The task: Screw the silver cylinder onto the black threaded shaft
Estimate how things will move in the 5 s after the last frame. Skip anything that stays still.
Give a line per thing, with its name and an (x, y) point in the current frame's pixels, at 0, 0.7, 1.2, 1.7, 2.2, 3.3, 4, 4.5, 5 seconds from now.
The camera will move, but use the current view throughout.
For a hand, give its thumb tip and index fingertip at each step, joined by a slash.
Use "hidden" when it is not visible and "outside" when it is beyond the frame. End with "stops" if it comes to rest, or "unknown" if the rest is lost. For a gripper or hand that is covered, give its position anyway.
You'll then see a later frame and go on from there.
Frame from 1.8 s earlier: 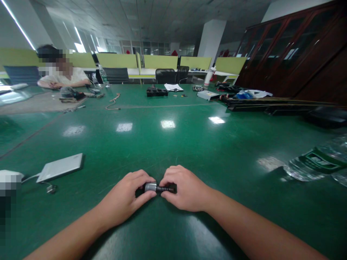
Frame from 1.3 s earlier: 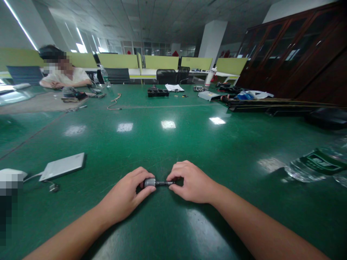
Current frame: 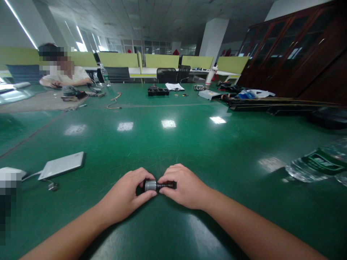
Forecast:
black coil spring: (164, 185) (165, 186) (165, 186) (167, 184) (178, 177) (165, 185) stops
right hand: (160, 192)/(157, 187) (162, 191)/(159, 188) (164, 191)/(161, 188) (167, 189)/(164, 186) (177, 181)/(173, 179) (162, 191)/(158, 186) (162, 191)/(158, 187) (159, 191)/(156, 186) (161, 191)/(160, 187)

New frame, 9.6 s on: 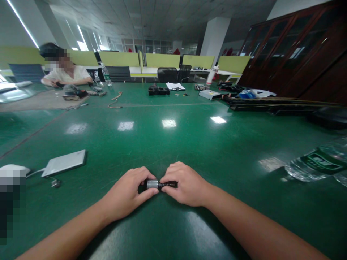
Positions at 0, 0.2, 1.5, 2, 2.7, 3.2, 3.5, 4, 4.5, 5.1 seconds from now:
black coil spring: (166, 184) (167, 184) (167, 185) (181, 177) (165, 184) (166, 182) (166, 182) (165, 183) stops
right hand: (162, 189)/(159, 187) (164, 190)/(161, 187) (166, 191)/(165, 187) (177, 183)/(177, 182) (166, 189)/(159, 180) (165, 188)/(162, 178) (168, 187)/(165, 183) (162, 189)/(159, 186) stops

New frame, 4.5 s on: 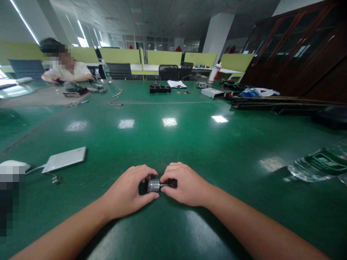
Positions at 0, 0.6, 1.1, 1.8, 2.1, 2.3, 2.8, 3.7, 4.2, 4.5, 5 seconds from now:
black coil spring: (167, 183) (167, 184) (167, 184) (167, 183) (169, 183) (171, 183) (181, 178) (165, 180) stops
left hand: (156, 195)/(158, 179) (155, 192)/(153, 185) (156, 191)/(154, 185) (154, 189)/(153, 183) (155, 189)/(153, 183) (155, 189)/(154, 183) (155, 189)/(153, 184) (156, 192)/(152, 183) (155, 187)/(154, 180) stops
right hand: (163, 190)/(160, 187) (162, 188)/(159, 186) (165, 188)/(162, 187) (166, 189)/(165, 186) (168, 189)/(167, 186) (170, 188)/(169, 186) (180, 184)/(178, 182) (163, 185)/(160, 181) (166, 187)/(161, 181) stops

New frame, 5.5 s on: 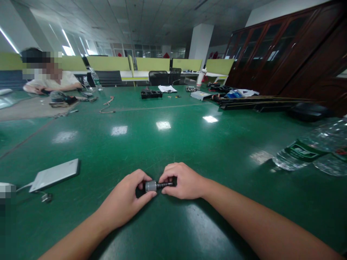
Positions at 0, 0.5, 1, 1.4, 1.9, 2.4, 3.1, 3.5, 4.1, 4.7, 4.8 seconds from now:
black coil spring: (164, 185) (163, 185) (163, 184) (163, 185) (165, 184) (172, 179) (162, 186) (162, 186) (162, 186) (162, 183) (162, 183)
left hand: (153, 191)/(151, 188) (152, 193)/(155, 185) (153, 192)/(158, 184) (154, 192)/(158, 184) (151, 191)/(156, 181) (151, 190)/(154, 182) (153, 195)/(156, 187) (153, 195)/(155, 186) (153, 192)/(154, 187) (152, 190)/(154, 184) (152, 190)/(154, 184)
right hand: (163, 193)/(160, 188) (163, 195)/(160, 188) (161, 193)/(157, 186) (162, 194)/(158, 188) (167, 188)/(163, 186) (169, 185)/(167, 183) (159, 192)/(155, 189) (159, 193)/(155, 190) (160, 191)/(155, 189) (162, 189)/(159, 186) (162, 189)/(159, 186)

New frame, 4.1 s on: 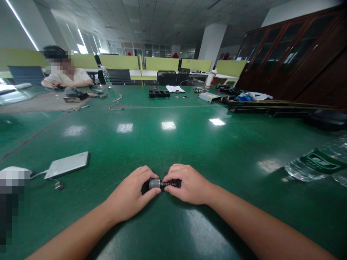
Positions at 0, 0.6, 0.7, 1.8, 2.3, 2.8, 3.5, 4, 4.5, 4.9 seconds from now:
black coil spring: (168, 184) (168, 181) (168, 181) (171, 179) (169, 181) (169, 183) (169, 184) (169, 184) (175, 181) (182, 177)
right hand: (166, 188)/(161, 186) (168, 187)/(165, 184) (167, 187)/(165, 184) (170, 184)/(166, 178) (164, 188)/(163, 183) (165, 189)/(162, 185) (168, 189)/(164, 186) (170, 189)/(166, 187) (176, 186)/(174, 183) (182, 183)/(179, 180)

